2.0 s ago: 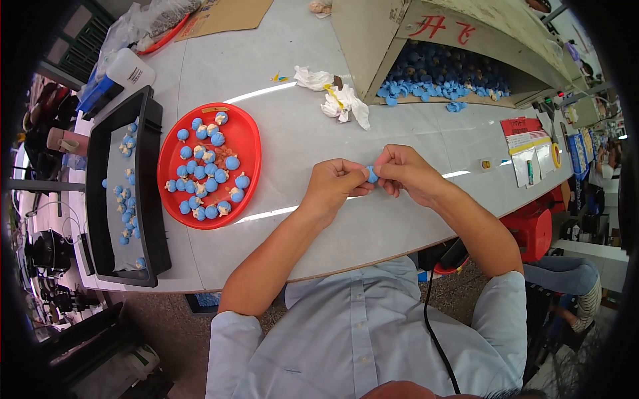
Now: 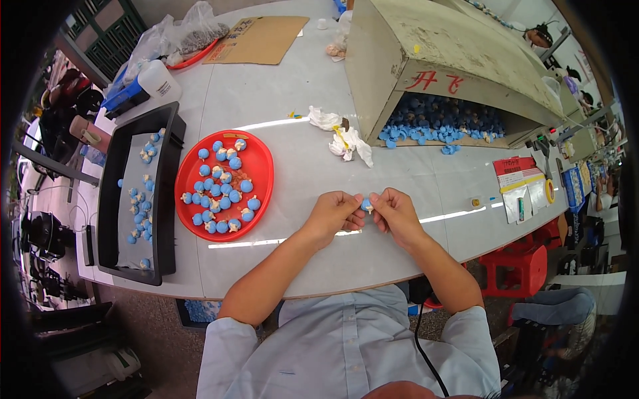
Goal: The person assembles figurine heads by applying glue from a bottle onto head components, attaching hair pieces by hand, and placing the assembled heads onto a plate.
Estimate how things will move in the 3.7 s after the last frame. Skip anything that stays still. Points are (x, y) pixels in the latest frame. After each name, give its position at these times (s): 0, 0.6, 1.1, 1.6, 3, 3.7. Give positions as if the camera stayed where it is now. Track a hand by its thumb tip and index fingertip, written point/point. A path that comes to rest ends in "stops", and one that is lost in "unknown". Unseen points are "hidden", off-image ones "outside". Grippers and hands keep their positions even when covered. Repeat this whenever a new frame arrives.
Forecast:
blue-haired figurine head: (366, 204) (364, 202) (361, 210) (359, 218) (367, 212) (365, 207)
left hand: (361, 193)/(362, 207) (360, 198)/(361, 199) (357, 203)/(367, 206) (356, 209)/(365, 211) (366, 219)/(371, 204) (359, 205)/(361, 197)
right hand: (373, 194)/(380, 208) (375, 204)/(374, 202) (358, 223)/(365, 200) (355, 228)/(364, 208) (371, 219)/(375, 207) (372, 209)/(370, 201)

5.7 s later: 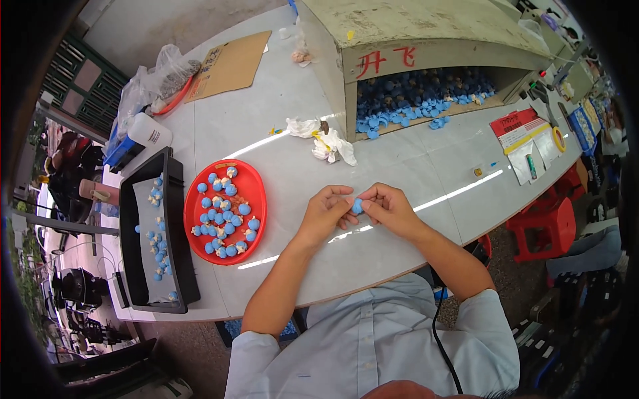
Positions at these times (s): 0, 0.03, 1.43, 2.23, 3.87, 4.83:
blue-haired figurine head: (357, 206) (357, 206) (289, 189) hidden hidden hidden
left hand: (351, 195)/(352, 194) (351, 194)/(352, 195) (298, 189)/(287, 187) (212, 213)/(203, 207) (355, 194)/(364, 195) (360, 211)/(361, 202)
right hand: (364, 203)/(362, 202) (364, 203)/(363, 203) (392, 167)/(394, 161) (438, 104)/(443, 94) (366, 208)/(368, 191) (473, 170)/(488, 161)

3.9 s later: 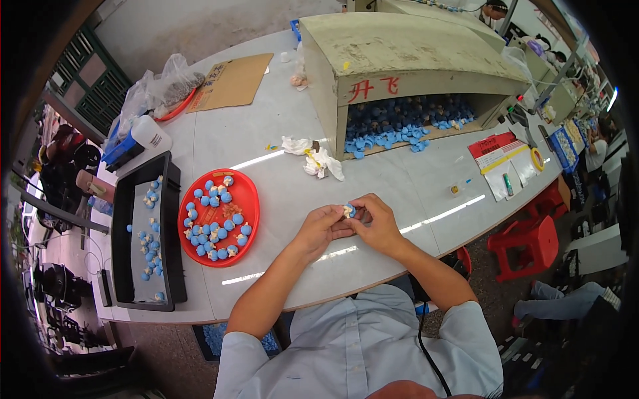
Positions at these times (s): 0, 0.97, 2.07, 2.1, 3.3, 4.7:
blue-haired figurine head: (348, 210) (343, 220) (350, 230) (350, 230) (345, 227) (344, 224)
translucent glue bottle with blue tip: (459, 187) (458, 185) (378, 229) stops
left hand: (342, 207)/(350, 209) (345, 223)/(347, 215) (352, 233)/(353, 225) (352, 233)/(353, 225) (347, 228)/(348, 222) (345, 227)/(345, 217)
right hand: (351, 220)/(353, 204) (452, 190)/(466, 181) (374, 233)/(376, 222) stops

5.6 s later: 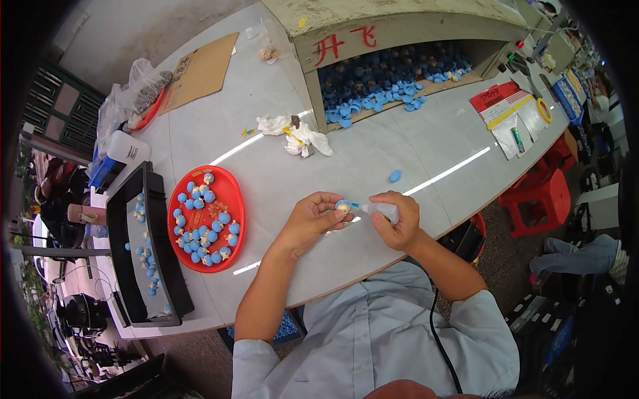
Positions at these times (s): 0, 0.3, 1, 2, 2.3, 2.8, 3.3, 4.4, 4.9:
blue-haired figurine head: (342, 206) (343, 208) (340, 203) (327, 194) (331, 191) (327, 187) (331, 184) (336, 187) (335, 188)
blue hair piece: (394, 177) (394, 177) (394, 177) (394, 177) (389, 170) (336, 185) (338, 180) (334, 187) (335, 189)
translucent glue bottle with blue tip: (383, 210) (379, 211) (418, 182) (462, 144) stops
left hand: (344, 211)/(344, 199) (345, 211)/(345, 200) (339, 205)/(341, 196) (333, 198)/(329, 189) (333, 193)/(328, 185) (328, 186)/(327, 183) (321, 182)/(327, 180) (329, 184)/(336, 181) (326, 184)/(336, 190)
right hand: (375, 212)/(377, 198) (371, 212)/(373, 199) (413, 186)/(414, 171) (409, 162)/(406, 154) (393, 173)/(391, 163) (340, 193)/(335, 180) (344, 184)/(339, 172) (343, 190)/(335, 177) (331, 192)/(341, 188)

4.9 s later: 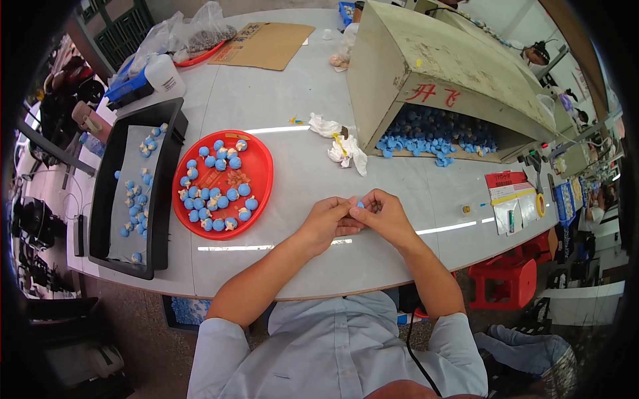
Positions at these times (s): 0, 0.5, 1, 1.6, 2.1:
left hand: (354, 197)/(358, 206) (349, 198)/(350, 207) (347, 197)/(350, 206) (347, 195)/(348, 206) (348, 195)/(348, 194)
right hand: (356, 206)/(363, 206) (356, 194)/(361, 209) (356, 195)/(360, 208) (355, 193)/(360, 206) (364, 195)/(361, 198)

